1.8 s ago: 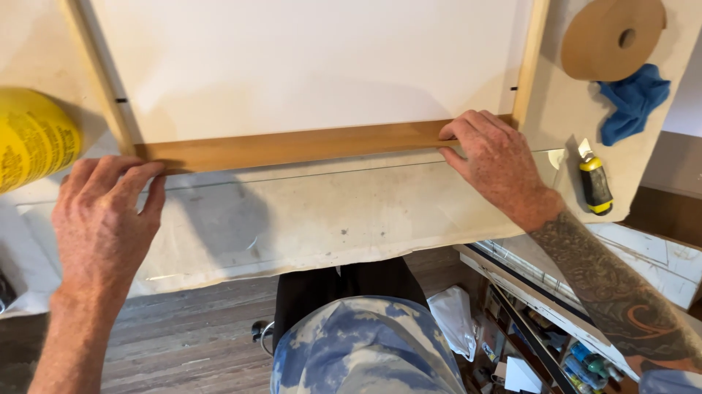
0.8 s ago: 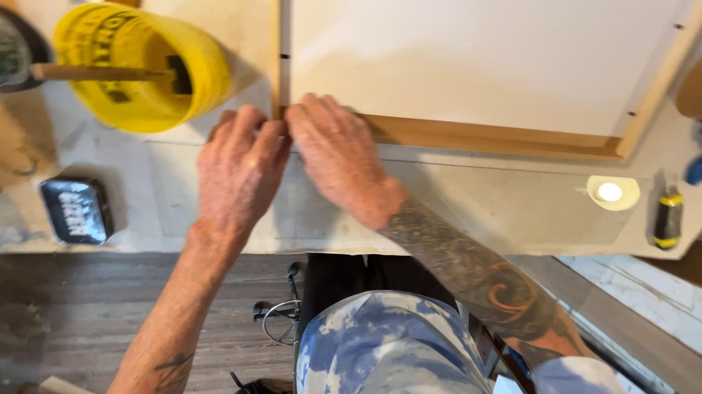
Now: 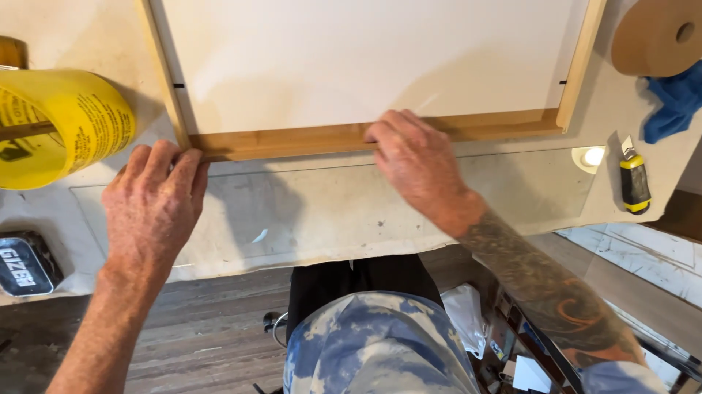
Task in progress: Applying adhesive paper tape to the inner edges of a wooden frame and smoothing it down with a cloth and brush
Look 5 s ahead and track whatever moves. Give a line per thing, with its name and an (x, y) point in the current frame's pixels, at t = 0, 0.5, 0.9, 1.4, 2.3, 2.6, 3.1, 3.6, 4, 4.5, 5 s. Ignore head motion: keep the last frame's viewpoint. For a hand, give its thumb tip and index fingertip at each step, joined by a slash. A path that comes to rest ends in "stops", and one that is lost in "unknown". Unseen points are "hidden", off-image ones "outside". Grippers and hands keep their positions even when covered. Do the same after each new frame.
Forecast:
blue cloth: (675, 102) (675, 102) (675, 102) (675, 102) (675, 102) (675, 102) (675, 102) (675, 102) (675, 102) (675, 102) (581, 161)
left hand: (201, 154)/(193, 159) (208, 157)/(201, 162) (200, 159)/(199, 157) (204, 154)/(198, 163) (186, 160)/(190, 158) (179, 159)/(180, 160) (184, 159)/(179, 153) (192, 158)/(195, 159) (188, 161)/(193, 153) (244, 198)/(221, 170) outside
right hand: (375, 147)/(371, 137) (491, 143)/(496, 126) (542, 143)/(550, 128) (545, 137)/(547, 126) (308, 154)/(295, 142) (256, 157)/(237, 145) (223, 152)/(201, 149) (394, 141)/(391, 133) (542, 133)/(535, 128) outside (680, 180)/(687, 158)

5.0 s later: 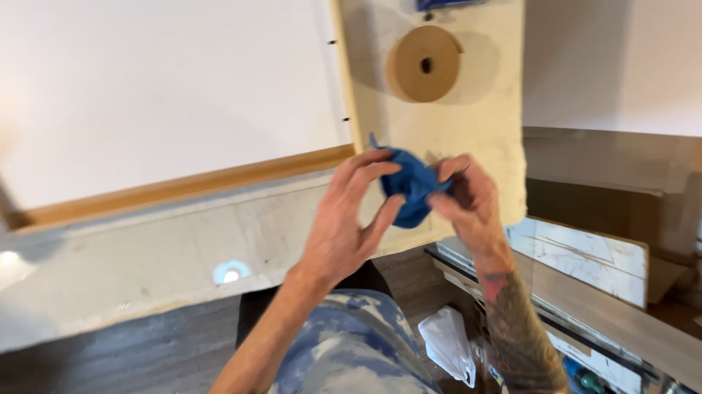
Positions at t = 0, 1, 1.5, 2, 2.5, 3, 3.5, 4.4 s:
blue cloth: (411, 186) (387, 169) (390, 170) (349, 180) (235, 200) (160, 195) (148, 198) (146, 203)
left hand: (395, 203)/(394, 173) (270, 221)/(264, 201) (196, 215)/(171, 194) (192, 229)/(150, 199) (105, 250)/(67, 231) (49, 259)/(6, 243) (32, 257)/outside (51, 251)/(8, 233)
right hand: (429, 199)/(441, 178) (334, 159)/(337, 146) (336, 159)/(333, 146) (279, 167)/(279, 157) (130, 203)/(115, 195) (44, 234)/(20, 219) (42, 234)/(0, 221) (59, 219)/(17, 210)

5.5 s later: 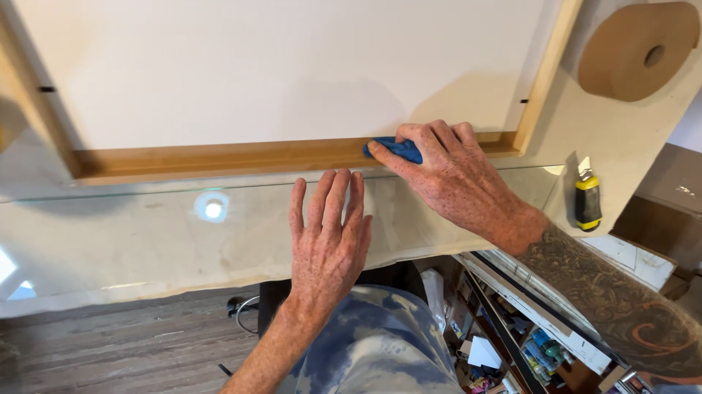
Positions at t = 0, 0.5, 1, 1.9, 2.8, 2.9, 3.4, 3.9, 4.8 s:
blue cloth: (395, 150) (469, 146) (517, 143) (532, 163) (152, 192) (77, 195) (149, 189) (105, 175) (365, 157)
left hand: (363, 211)/(357, 179) (398, 198)/(397, 169) (393, 198)/(395, 169) (402, 203)/(398, 170) (193, 292)/(158, 275) (174, 299)/(138, 283) (144, 298)/(106, 280) (150, 286)/(118, 268) (263, 260)/(241, 238)
right hand: (418, 149)/(375, 139) (488, 148)/(449, 137) (544, 144)/(502, 137) (516, 172)/(515, 148) (172, 188)/(149, 182) (118, 191)/(89, 186) (160, 197)/(141, 174) (116, 181)/(106, 173) (371, 158)/(364, 162)

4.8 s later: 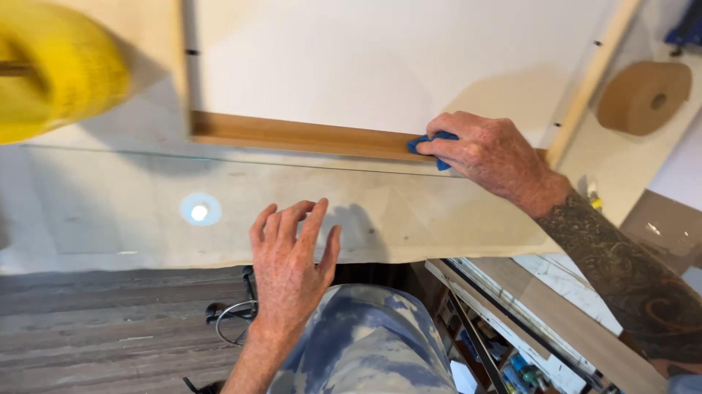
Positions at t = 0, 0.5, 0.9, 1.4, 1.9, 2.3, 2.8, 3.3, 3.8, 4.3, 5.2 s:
wooden picture frame with white backing: (389, 71) (389, 71) (389, 71) (389, 71) outside outside outside outside (414, 21) stops
blue cloth: (433, 147) (510, 162) (551, 162) (646, 171) stops
roll of brown paper tape: (644, 97) (644, 97) (644, 97) (644, 97) (644, 97) (644, 97) (644, 97) (644, 97) (644, 97) (639, 106) (469, 200)
left hand: (335, 228)/(325, 203) (442, 220)/(443, 200) (478, 230)/(474, 205) (448, 207)/(416, 181) (473, 165)/(418, 155) (472, 191)/(428, 160) outside outside outside (602, 143)/(678, 66) (430, 210)/(409, 159)
right hand: (434, 150)/(429, 153) (546, 159)/(537, 157) (597, 168)/(594, 158) outside outside outside outside outside outside (580, 229)/(583, 217) (438, 229)/(470, 175)

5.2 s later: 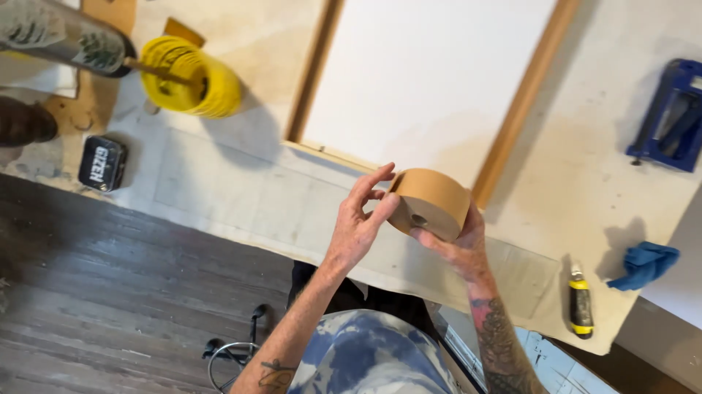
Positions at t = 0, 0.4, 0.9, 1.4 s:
roll of brown paper tape: (430, 204) (363, 173) (399, 149) (364, 144)
left hand: (395, 196)/(389, 164) (281, 146)/(294, 147) (277, 115)/(271, 98) (278, 117)/(273, 110)
right hand: (411, 235)/(439, 194) (342, 197)/(367, 157) (384, 183)/(414, 143) (348, 158)/(370, 124)

